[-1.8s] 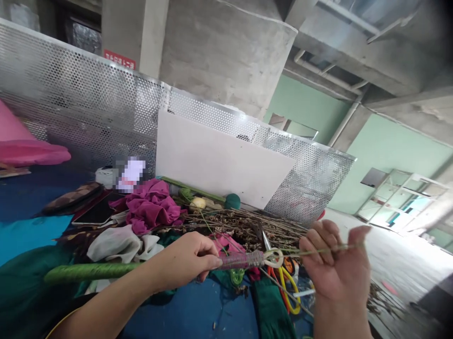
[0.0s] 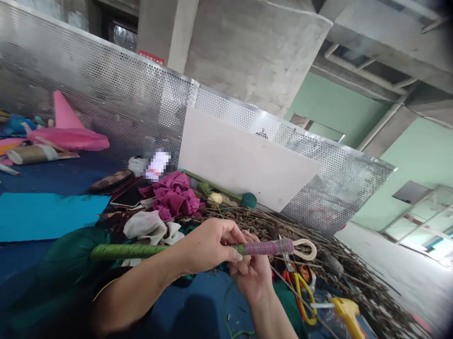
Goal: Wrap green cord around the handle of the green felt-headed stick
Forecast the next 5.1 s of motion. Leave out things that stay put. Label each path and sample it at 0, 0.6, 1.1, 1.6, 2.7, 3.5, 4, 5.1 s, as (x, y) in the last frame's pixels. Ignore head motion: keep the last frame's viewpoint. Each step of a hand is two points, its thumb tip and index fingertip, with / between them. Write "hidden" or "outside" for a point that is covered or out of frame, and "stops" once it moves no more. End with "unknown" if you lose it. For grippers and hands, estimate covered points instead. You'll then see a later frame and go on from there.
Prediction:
green felt-headed stick with purple looped handle: (166, 251) (173, 258) (183, 256) (157, 250) (155, 248) (156, 244) (156, 248) (169, 264)
green cord: (228, 301) (257, 295) (268, 292) (256, 268) (248, 265) (248, 266) (246, 268) (260, 271)
left hand: (240, 260)/(243, 249) (243, 271)/(247, 262) (249, 278)/(253, 287) (238, 248)/(248, 240) (235, 235)/(240, 224) (235, 232)/(239, 225) (239, 240)/(239, 241) (245, 285)/(244, 289)
right hand: (244, 232)/(251, 249) (259, 230)/(256, 246) (268, 246)/(273, 264) (256, 244)/(253, 260) (249, 252)/(262, 275) (242, 244)/(247, 265) (241, 240)/(241, 260) (242, 255)/(239, 260)

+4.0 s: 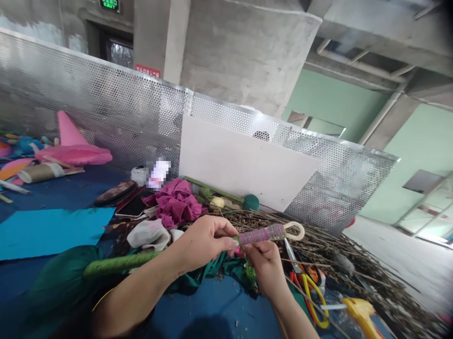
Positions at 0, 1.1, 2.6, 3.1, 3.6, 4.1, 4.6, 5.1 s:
green felt-headed stick with purple looped handle: (159, 256) (173, 271) (172, 247) (163, 253) (160, 257) (158, 265) (166, 263) (173, 264)
green cord: (250, 271) (264, 274) (256, 281) (258, 279) (254, 272) (259, 268) (261, 267) (260, 272)
left hand: (240, 244)/(241, 244) (249, 289)/(249, 293) (237, 265)/(253, 269) (243, 264)/(251, 258) (242, 258)/(248, 258) (247, 257)/(252, 255) (248, 260)/(258, 254) (249, 252)/(253, 260)
right hand: (243, 243)/(245, 263) (244, 259)/(243, 263) (256, 268)/(244, 254) (260, 247)/(258, 264) (261, 273)/(251, 274) (258, 283)/(252, 296) (254, 286)/(251, 304) (251, 286)/(248, 305)

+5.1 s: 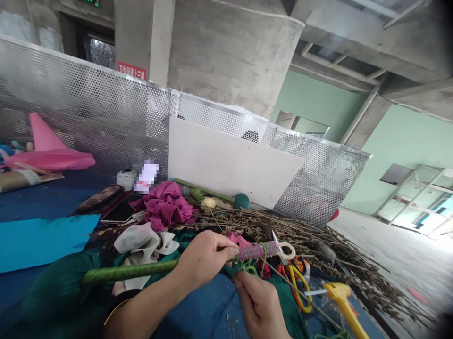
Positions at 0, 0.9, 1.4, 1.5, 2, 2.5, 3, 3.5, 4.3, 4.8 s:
green felt-headed stick with purple looped handle: (161, 267) (156, 272) (157, 271) (159, 271) (161, 269) (160, 268) (166, 265) (170, 268) (176, 268) (175, 280)
green cord: (248, 267) (250, 282) (250, 271) (251, 271) (250, 269) (249, 268) (250, 267) (267, 266) (264, 263) (269, 279)
left hand: (236, 250)/(240, 257) (241, 273)/(251, 262) (239, 261)/(246, 258) (239, 260)/(246, 255) (238, 258)/(249, 250) (237, 256)/(248, 248) (235, 259)/(243, 261) (241, 254)/(234, 276) (242, 269)/(244, 273) (248, 295)/(243, 311)
right hand: (239, 282)/(237, 300) (256, 281)/(243, 285) (251, 291)/(242, 309) (249, 291)/(242, 309) (252, 290)/(243, 305) (246, 290)/(241, 305) (245, 284)/(235, 290) (240, 274)/(227, 277) (245, 267)/(235, 283) (245, 272)/(236, 278)

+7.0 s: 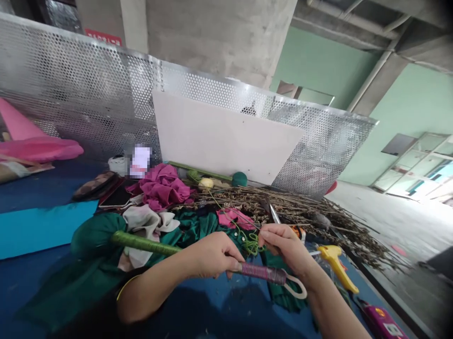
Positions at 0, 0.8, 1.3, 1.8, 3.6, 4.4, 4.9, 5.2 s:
green felt-headed stick with purple looped handle: (178, 252) (157, 246) (154, 236) (149, 230) (110, 241) (140, 229) (171, 246) (172, 248)
green cord: (251, 245) (237, 243) (234, 253) (264, 232) (208, 255) (219, 230) (256, 279) (260, 280)
left hand: (240, 269)/(244, 280) (231, 232)/(231, 241) (228, 235)/(222, 246) (222, 232)/(213, 243) (200, 195)/(208, 193) (212, 222)/(218, 217) (233, 258)/(233, 260) (235, 261)/(235, 271)
right hand: (261, 232)/(262, 248) (245, 267)/(248, 287) (268, 241)/(263, 243) (333, 201)/(313, 207) (277, 247)/(272, 226) (222, 218)/(230, 233) (231, 228)/(242, 245) (230, 244)/(243, 257)

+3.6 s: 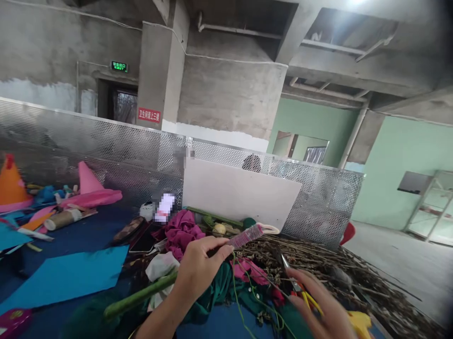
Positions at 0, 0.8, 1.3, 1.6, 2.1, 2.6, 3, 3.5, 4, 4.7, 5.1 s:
green felt-headed stick with purple looped handle: (170, 280) (185, 272) (203, 291) (203, 294) (201, 294) (198, 287) (193, 280) (188, 269) (195, 277) (201, 294) (198, 284)
green cord: (236, 299) (240, 278) (277, 331) (281, 333) (269, 310) (274, 305) (276, 304) (264, 302) (253, 301) (268, 325) (269, 293)
left hand: (229, 245)/(233, 243) (236, 270)/(240, 265) (255, 308)/(255, 312) (257, 313)/(257, 325) (257, 301)/(260, 302) (259, 292)/(256, 297) (251, 278)/(248, 290) (241, 255)/(243, 262) (243, 280)/(248, 280) (254, 315)/(259, 316) (253, 284)/(259, 289)
right hand: (293, 299)/(287, 276) (243, 266)/(250, 283) (251, 277)/(262, 295) (251, 293)/(264, 308) (273, 311)/(279, 325) (271, 323)/(272, 322) (322, 303)/(321, 319) (244, 284)/(238, 281) (255, 266)/(259, 278) (253, 282)/(262, 301) (278, 308)/(287, 324)

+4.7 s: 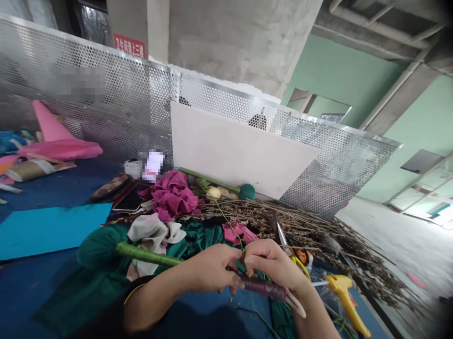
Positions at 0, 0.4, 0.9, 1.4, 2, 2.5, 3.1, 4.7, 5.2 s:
green felt-headed stick with purple looped handle: (180, 264) (177, 253) (177, 252) (178, 250) (181, 265) (188, 270) (172, 261) (152, 245) (156, 247)
green cord: (253, 306) (258, 269) (244, 258) (246, 258) (257, 315) (258, 280) (251, 281) hidden (241, 261)
left hand: (238, 288)/(244, 287) (241, 257)/(247, 260) (241, 251)/(246, 246) (241, 249)/(248, 245) (247, 280)/(246, 289) (249, 297)/(246, 310) (241, 262)/(248, 261) (231, 237)/(226, 241) (232, 237)/(231, 239)
right hand: (242, 260)/(250, 278) (267, 287)/(274, 303) (265, 271)/(256, 302) (268, 277)/(261, 306) (263, 241)/(262, 255) (257, 256)/(257, 277) (273, 271)/(270, 301) unknown

